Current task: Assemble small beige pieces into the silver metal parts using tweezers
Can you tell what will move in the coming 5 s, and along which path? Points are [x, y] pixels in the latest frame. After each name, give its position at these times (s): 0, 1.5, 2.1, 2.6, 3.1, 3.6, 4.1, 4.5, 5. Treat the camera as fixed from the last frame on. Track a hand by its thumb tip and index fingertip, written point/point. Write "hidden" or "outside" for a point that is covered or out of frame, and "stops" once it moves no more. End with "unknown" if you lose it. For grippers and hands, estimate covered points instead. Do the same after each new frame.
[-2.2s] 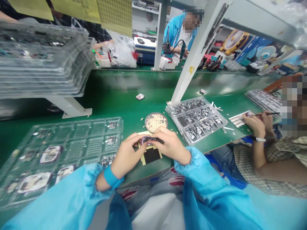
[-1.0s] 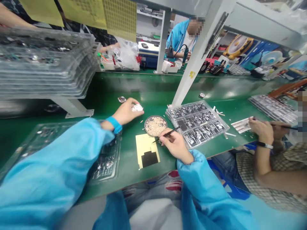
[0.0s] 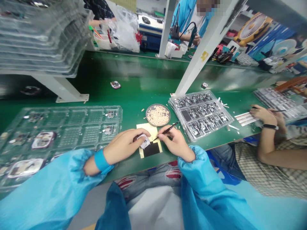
black tweezers: [166, 131] [165, 133] [166, 142] [165, 142] [164, 140] [165, 136] [189, 135] [199, 109] [202, 111]
left hand: [145, 137]/[149, 137] [145, 139]/[152, 136] [145, 139]/[151, 135] [145, 139]/[151, 135] [144, 139]/[151, 136] [142, 142]/[151, 136] [145, 139]/[146, 135] [148, 136]/[149, 131] [151, 137]/[149, 134]
right hand: [159, 135]/[160, 134] [156, 137]/[155, 135] [155, 144]/[152, 142] [155, 145]/[152, 142] [155, 142]/[152, 141] [155, 141]/[155, 139] [184, 138]/[179, 141] [192, 112]/[195, 113] [193, 112]/[195, 113]

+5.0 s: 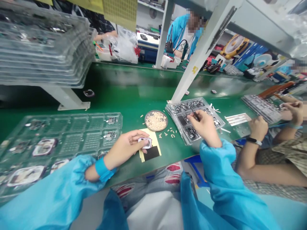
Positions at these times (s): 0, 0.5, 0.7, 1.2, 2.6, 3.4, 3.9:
black tweezers: [196, 116] [160, 136] [160, 135] [163, 133] [156, 133] [158, 131] [156, 138]
purple-rimmed silver casing: [145, 143] [144, 141] [145, 146] [146, 146] [148, 137] [148, 136] [146, 137]
small dark metal insert: [192, 117] [156, 141] [155, 139] [153, 137] [148, 138] [147, 138] hidden
right hand: [188, 117]/[190, 118] [153, 144]/[156, 133] [156, 141]/[156, 129] [156, 139]/[160, 142] [147, 139]/[150, 135] [146, 138]/[151, 135] [151, 140]/[149, 137]

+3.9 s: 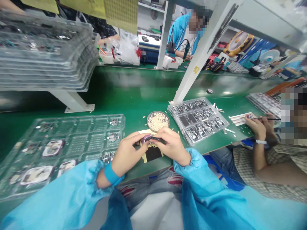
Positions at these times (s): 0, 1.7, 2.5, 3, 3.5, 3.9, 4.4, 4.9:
black tweezers: [157, 139] [165, 136] [173, 135] [168, 140] [168, 140] [172, 143] [190, 104] [192, 105]
purple-rimmed silver casing: [146, 139] [120, 101] stops
purple-rimmed silver casing: [53, 148] hidden [145, 139] [148, 139] [147, 139] [148, 137] [150, 141] [147, 140]
right hand: [152, 141]/[150, 138] [161, 140]/[162, 137] [164, 138]/[166, 136] [159, 142]/[159, 140] [159, 143]/[159, 140] [164, 148]/[165, 148] [187, 106]/[189, 109] [185, 108]/[188, 108]

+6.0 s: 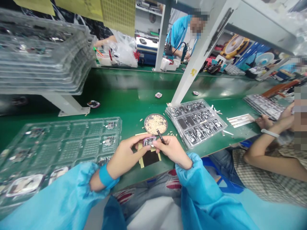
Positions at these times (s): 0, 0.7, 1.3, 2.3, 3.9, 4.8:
black tweezers: [161, 137] [161, 135] [160, 135] [164, 138] [168, 130] [165, 140]
purple-rimmed silver casing: [149, 141] [149, 139] [150, 141] [148, 142] [122, 98] [122, 98]
purple-rimmed silver casing: [158, 95] [158, 95] [158, 95] [158, 95] [154, 98] [143, 147]
left hand: [149, 146]/[151, 135] [149, 141]/[150, 134] [148, 144]/[152, 138] [146, 143]/[150, 138] [151, 103]/[149, 103] [144, 146]/[148, 143]
right hand: [152, 142]/[157, 150] [149, 141]/[152, 137] [146, 143]/[152, 144] [156, 137]/[155, 137] [163, 131]/[162, 134] [155, 144]/[156, 143]

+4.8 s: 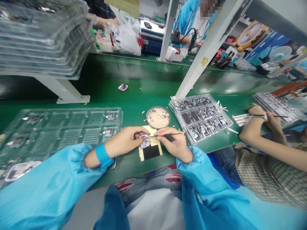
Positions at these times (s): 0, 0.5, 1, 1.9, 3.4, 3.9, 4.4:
black tweezers: [168, 134] [167, 135] [165, 135] [164, 134] [213, 109] [206, 107] [183, 119]
purple-rimmed silver casing: [144, 141] [145, 141] [145, 141] [145, 140] [159, 140] hidden hidden
left hand: [145, 139]/[150, 136] [145, 139]/[150, 136] [144, 139]/[150, 136] [145, 139]/[150, 136] [149, 134]/[146, 130] unknown
right hand: [158, 138]/[158, 136] [157, 140]/[157, 137] [155, 139]/[155, 137] [155, 139]/[155, 136] [204, 110]/[204, 113] [199, 112]/[204, 107] [178, 121]/[176, 115]

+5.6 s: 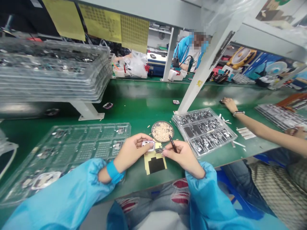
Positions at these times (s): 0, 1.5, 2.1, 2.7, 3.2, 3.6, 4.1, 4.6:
black tweezers: [173, 144] [166, 139] [167, 138] [164, 137] [163, 138] [165, 139] [165, 139] [161, 145]
purple-rimmed silver casing: [148, 146] [153, 143] [154, 142] [152, 142] [154, 142] [155, 144] [154, 148] [150, 146]
small dark metal insert: [159, 150] [154, 144] [154, 143] [152, 142] [154, 143] [154, 145] [154, 148] hidden
left hand: [155, 144]/[153, 141] [154, 149]/[157, 138] [153, 147]/[155, 136] [155, 147]/[155, 136] [154, 145]/[155, 140] [155, 148]/[154, 146] stops
right hand: [162, 153]/[163, 152] [158, 143]/[160, 151] [158, 142]/[159, 149] [155, 143]/[159, 139] [154, 143]/[157, 142] [152, 144]/[158, 145] [158, 140]/[162, 147] [155, 149]/[156, 146]

